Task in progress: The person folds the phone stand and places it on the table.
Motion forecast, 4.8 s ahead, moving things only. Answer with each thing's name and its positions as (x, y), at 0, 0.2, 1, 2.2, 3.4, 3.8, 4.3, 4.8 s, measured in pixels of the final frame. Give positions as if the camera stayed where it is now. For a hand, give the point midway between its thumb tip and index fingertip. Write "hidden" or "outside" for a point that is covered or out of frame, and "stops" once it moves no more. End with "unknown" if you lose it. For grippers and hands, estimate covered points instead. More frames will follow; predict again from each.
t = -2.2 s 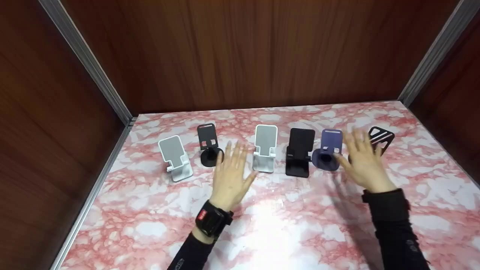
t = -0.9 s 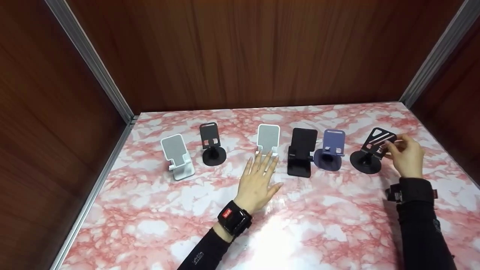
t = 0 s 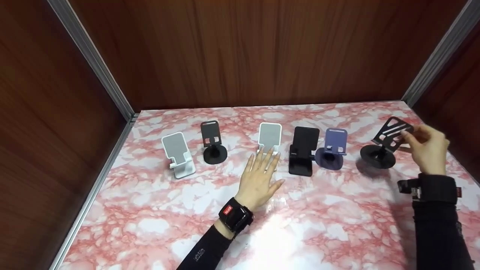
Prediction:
black phone stand with diagonal slots: (386, 142) (390, 137) (351, 141) (309, 155) (304, 157) stops
right hand: (404, 130) (409, 125) (371, 127) (323, 142) (323, 146) (322, 147) (320, 151) (317, 154)

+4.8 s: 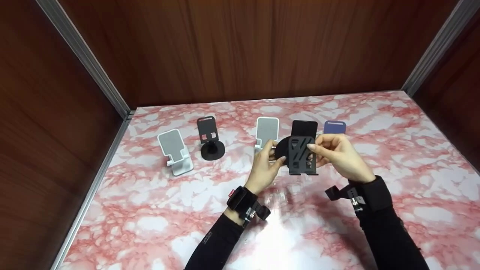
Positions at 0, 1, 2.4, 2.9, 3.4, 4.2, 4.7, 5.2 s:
right hand: (315, 148) (311, 152) (304, 144) (303, 148) stops

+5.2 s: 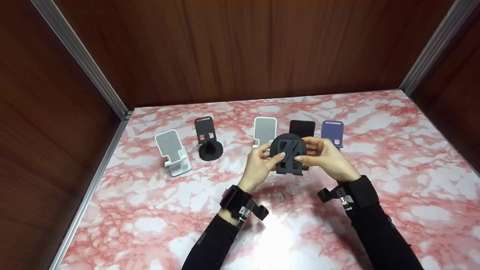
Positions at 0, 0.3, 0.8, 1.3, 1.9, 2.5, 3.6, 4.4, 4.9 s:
black phone stand with diagonal slots: (288, 154) (288, 154) (288, 154) (287, 155) (289, 155) (290, 158) (341, 152) (361, 144) (369, 141)
left hand: (287, 149) (287, 149) (287, 150) (286, 148) (285, 146) (274, 140) (245, 151) (239, 149) unknown
right hand: (297, 150) (297, 149) (297, 150) (297, 149) (298, 146) (300, 147) (352, 141) unknown

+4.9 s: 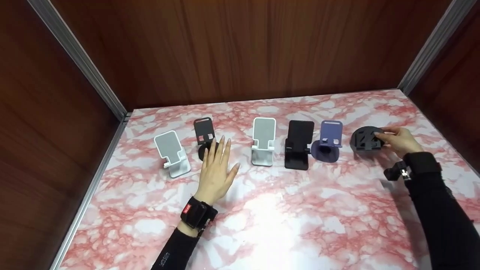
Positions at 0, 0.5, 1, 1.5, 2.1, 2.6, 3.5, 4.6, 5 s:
right hand: (379, 128) (377, 127) (374, 131) (372, 131) (362, 121) (353, 122) (344, 125) (340, 133) (343, 132)

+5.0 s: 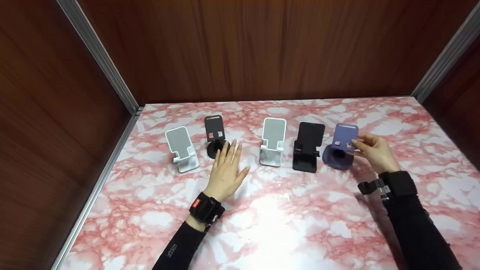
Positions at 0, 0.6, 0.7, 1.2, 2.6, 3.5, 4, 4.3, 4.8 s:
purple phone stand: (342, 146) (349, 142) (348, 142) (336, 143) (291, 159) (286, 159) stops
left hand: (248, 153) (251, 153) (252, 154) (268, 156) (283, 163) (279, 163) (278, 160) (277, 159) (276, 156)
right hand: (354, 136) (363, 133) (363, 133) (350, 135) (303, 151) (300, 154) (305, 155) (305, 157) (305, 161)

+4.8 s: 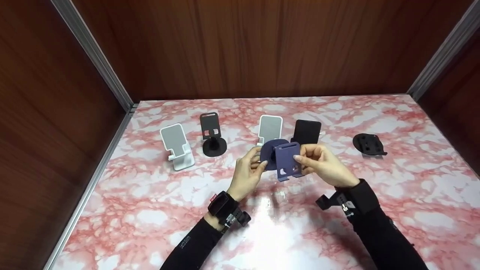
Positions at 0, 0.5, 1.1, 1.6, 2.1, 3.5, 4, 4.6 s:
right hand: (301, 159) (301, 163) (300, 163) (295, 151) (294, 153) (291, 156) stops

